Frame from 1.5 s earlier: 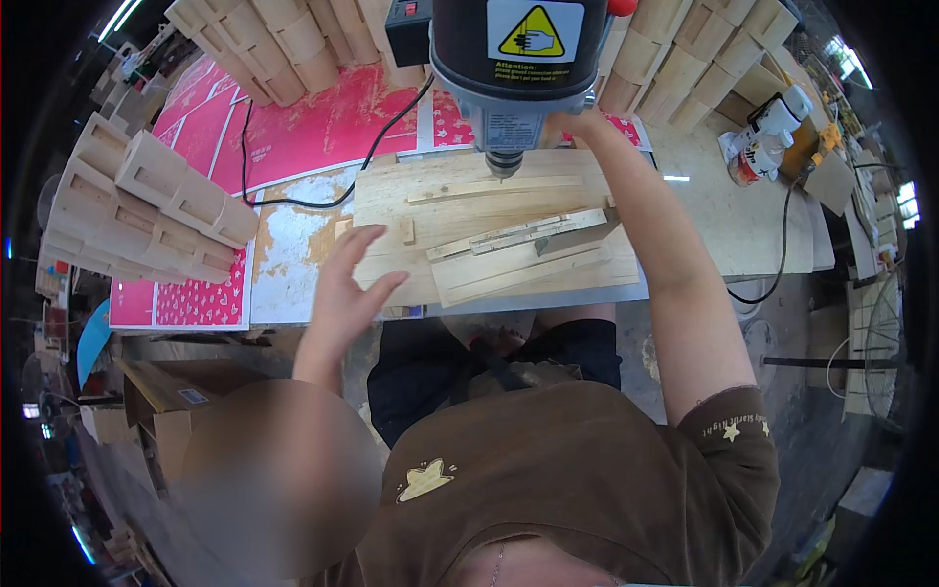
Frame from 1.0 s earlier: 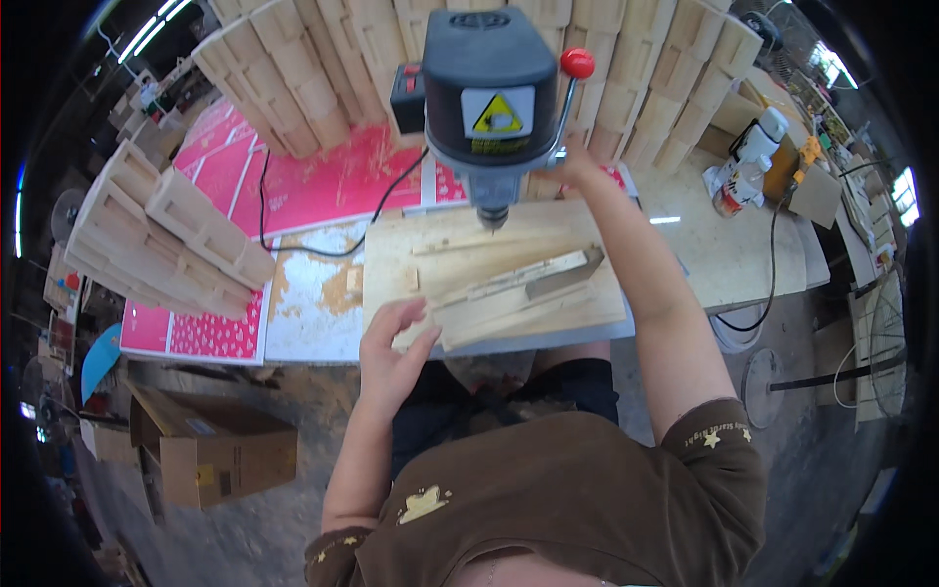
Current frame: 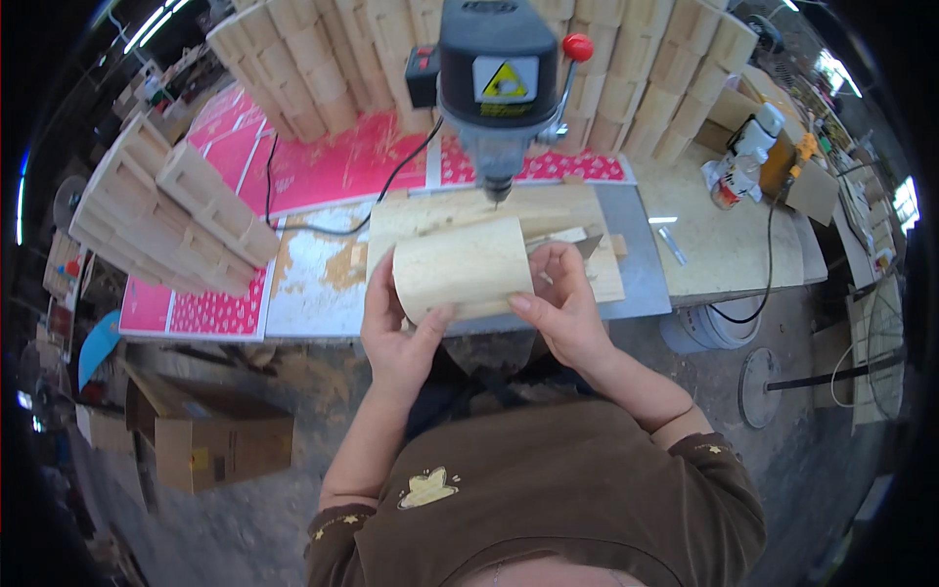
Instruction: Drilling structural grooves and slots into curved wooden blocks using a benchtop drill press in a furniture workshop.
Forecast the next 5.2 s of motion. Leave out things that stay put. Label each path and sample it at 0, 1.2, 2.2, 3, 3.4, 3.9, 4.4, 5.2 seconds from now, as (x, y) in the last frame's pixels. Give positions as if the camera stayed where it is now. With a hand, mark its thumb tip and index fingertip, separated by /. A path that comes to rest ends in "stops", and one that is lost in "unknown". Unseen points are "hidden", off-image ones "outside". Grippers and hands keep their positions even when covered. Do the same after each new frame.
curved wooden block: (462, 270) (448, 276) (481, 233) (479, 235) (477, 236) (506, 231) (507, 231) (476, 241)
drill press feed lever with red knob: (571, 76) hidden hidden (570, 165) (566, 161) (569, 128) (564, 176) hidden
left hand: (445, 300)/(391, 248) (427, 254)/(406, 248) (465, 277)/(442, 236) (464, 275)/(443, 236) (462, 275)/(442, 236) (487, 271)/(464, 232) (489, 270)/(467, 231) (460, 272)/(446, 245)
right hand: (511, 299)/(531, 256) (557, 262)/(565, 234) (549, 222)/(554, 182) (572, 194)/(573, 191) (580, 170)/(576, 168) (587, 101)/(584, 110) (564, 201)/(563, 199) (566, 233)/(571, 208)

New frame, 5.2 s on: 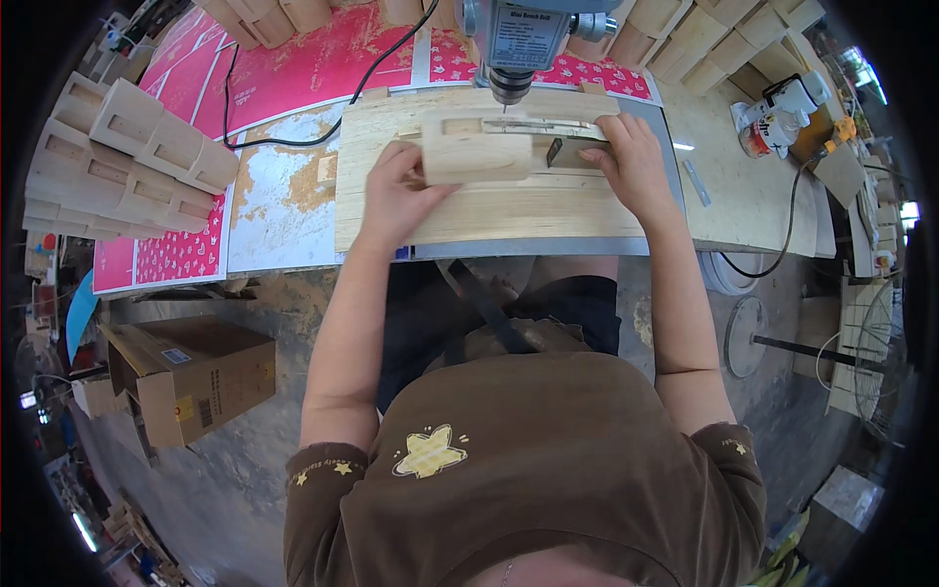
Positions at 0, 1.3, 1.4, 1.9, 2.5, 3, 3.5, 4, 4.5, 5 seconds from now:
curved wooden block: (477, 150) (417, 198) (419, 200) (491, 171) (481, 141) (480, 143) (482, 142) (523, 138) (518, 142) (511, 139)
drill press feed lever with red knob: hidden hidden hidden hidden hidden hidden (617, 86) (624, 79) (631, 70) (641, 47)
left hand: (456, 186)/(439, 153) (378, 172)/(379, 201) (382, 174)/(381, 203) (429, 159)/(436, 178) (463, 190)/(438, 138) (461, 188)/(435, 140) (459, 188)/(434, 139) (491, 185)/(465, 135) (495, 186)/(467, 136) (488, 183)/(463, 136)
right hand: (589, 151)/(599, 124) (589, 184)/(592, 155) (591, 184)/(595, 155) (574, 181)/(578, 150) (560, 137)/(566, 101) outside (592, 127)/(593, 120) outside (636, 105)/(628, 105) (646, 44)/(655, 41)

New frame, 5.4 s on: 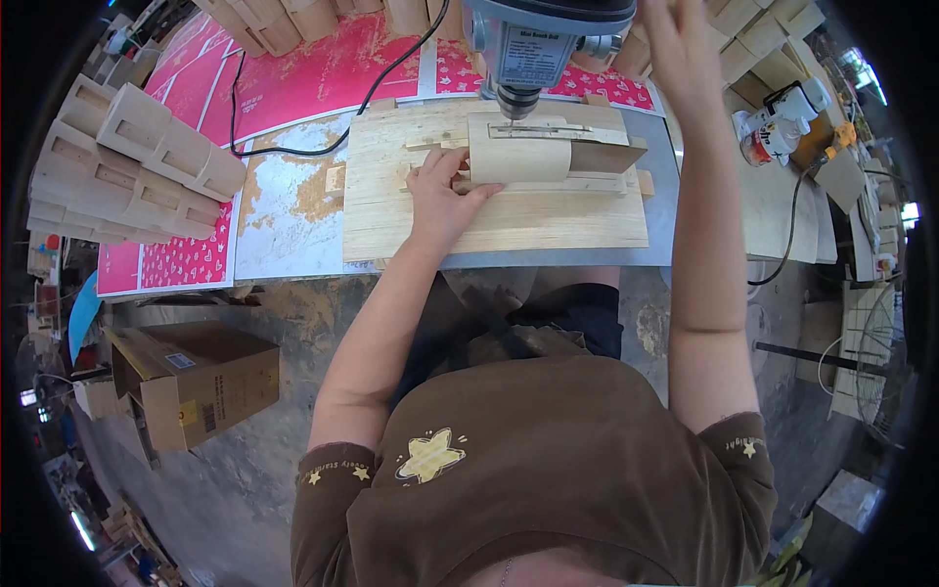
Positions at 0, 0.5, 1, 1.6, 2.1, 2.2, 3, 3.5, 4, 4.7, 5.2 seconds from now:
curved wooden block: (519, 150) (400, 161) (404, 202) (520, 168) (486, 151) (484, 151) (488, 151) (504, 151) (525, 152) (524, 149) (517, 155)
drill press feed lever with red knob: hidden hidden hidden hidden hidden hidden (623, 95) (629, 86) (637, 76) hidden hidden
left hand: (499, 191)/(479, 157) (392, 194)/(380, 188) (366, 176)/(374, 196) (494, 197)/(466, 169) (470, 197)/(441, 150) (468, 198)/(437, 149) (470, 196)/(441, 147) (483, 195)/(457, 147) (499, 194)/(475, 148) (501, 190)/(481, 146) (487, 191)/(475, 159)
right hand: outside (594, 162)/(602, 137) (587, 179)/(597, 150) (596, 177)/(599, 143) (578, 135)/(599, 89) (657, 50)/(680, 24) (611, 136)/(605, 125) outside (653, 102)/(642, 100) outside (593, 160)/(597, 132)

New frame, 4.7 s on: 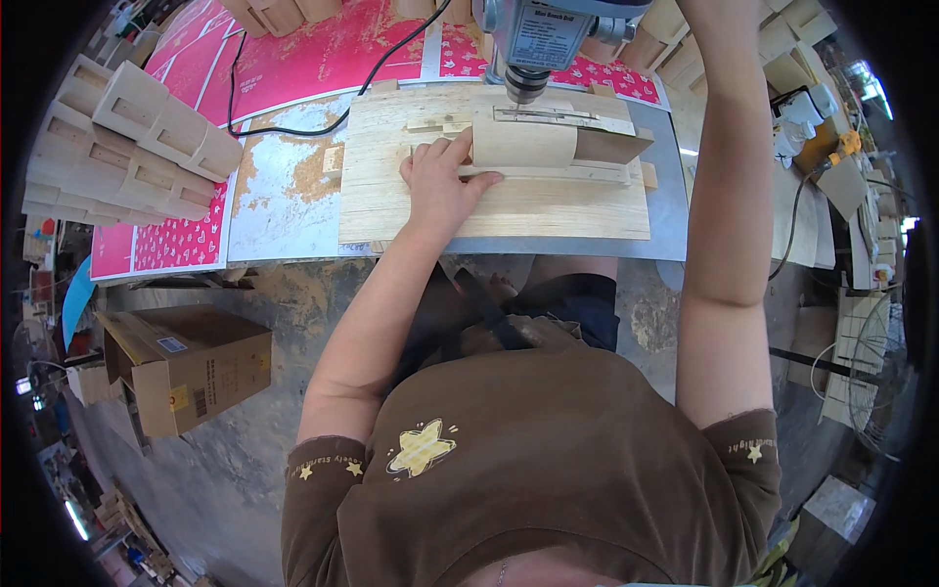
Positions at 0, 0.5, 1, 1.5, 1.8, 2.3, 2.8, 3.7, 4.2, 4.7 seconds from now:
curved wooden block: (524, 136) (516, 142) (305, 186) (142, 179) hidden (86, 74) hidden hidden hidden hidden
left hand: (499, 178)/(479, 133) (485, 178)/(473, 145) (282, 173)/(296, 175) (214, 158)/(185, 159) unknown
right hand: outside (593, 150)/(598, 122) (592, 160)/(596, 136) (580, 183)/(586, 150) (580, 183)/(587, 151) (574, 190)/(583, 157) (573, 185)/(581, 152) outside unknown

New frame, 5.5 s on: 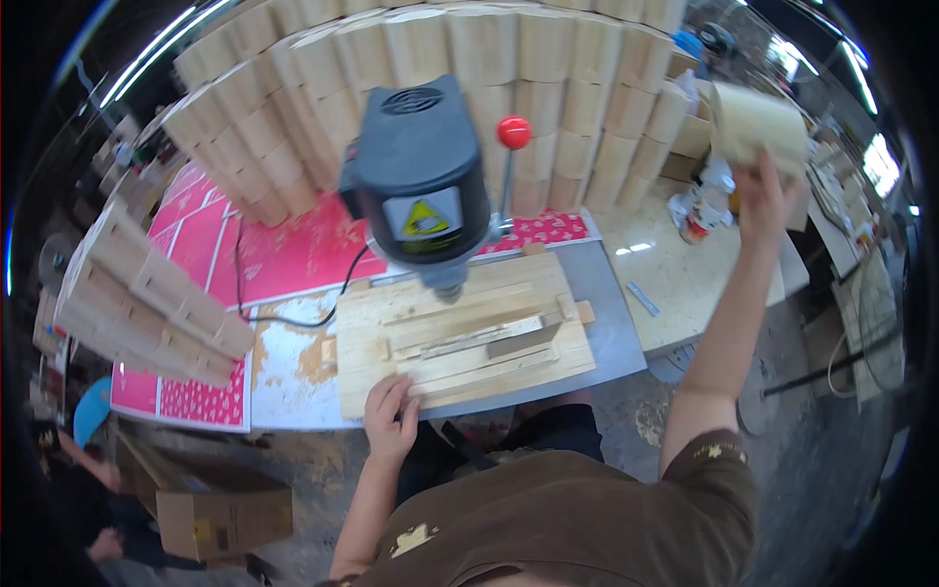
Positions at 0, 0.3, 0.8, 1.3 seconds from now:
curved wooden block: (759, 129) (583, 307) (416, 368) (396, 369)
wooden jig board with guide rails: (462, 335) (442, 352) (442, 352) (454, 336)
left hand: (414, 397)/(408, 381) (454, 409)/(433, 375) (397, 406)/(381, 393) (360, 355)/(367, 366)
right hand: (765, 158)/(780, 144) (595, 338)/(617, 275) (441, 404)/(451, 336) (516, 332)/(521, 305)

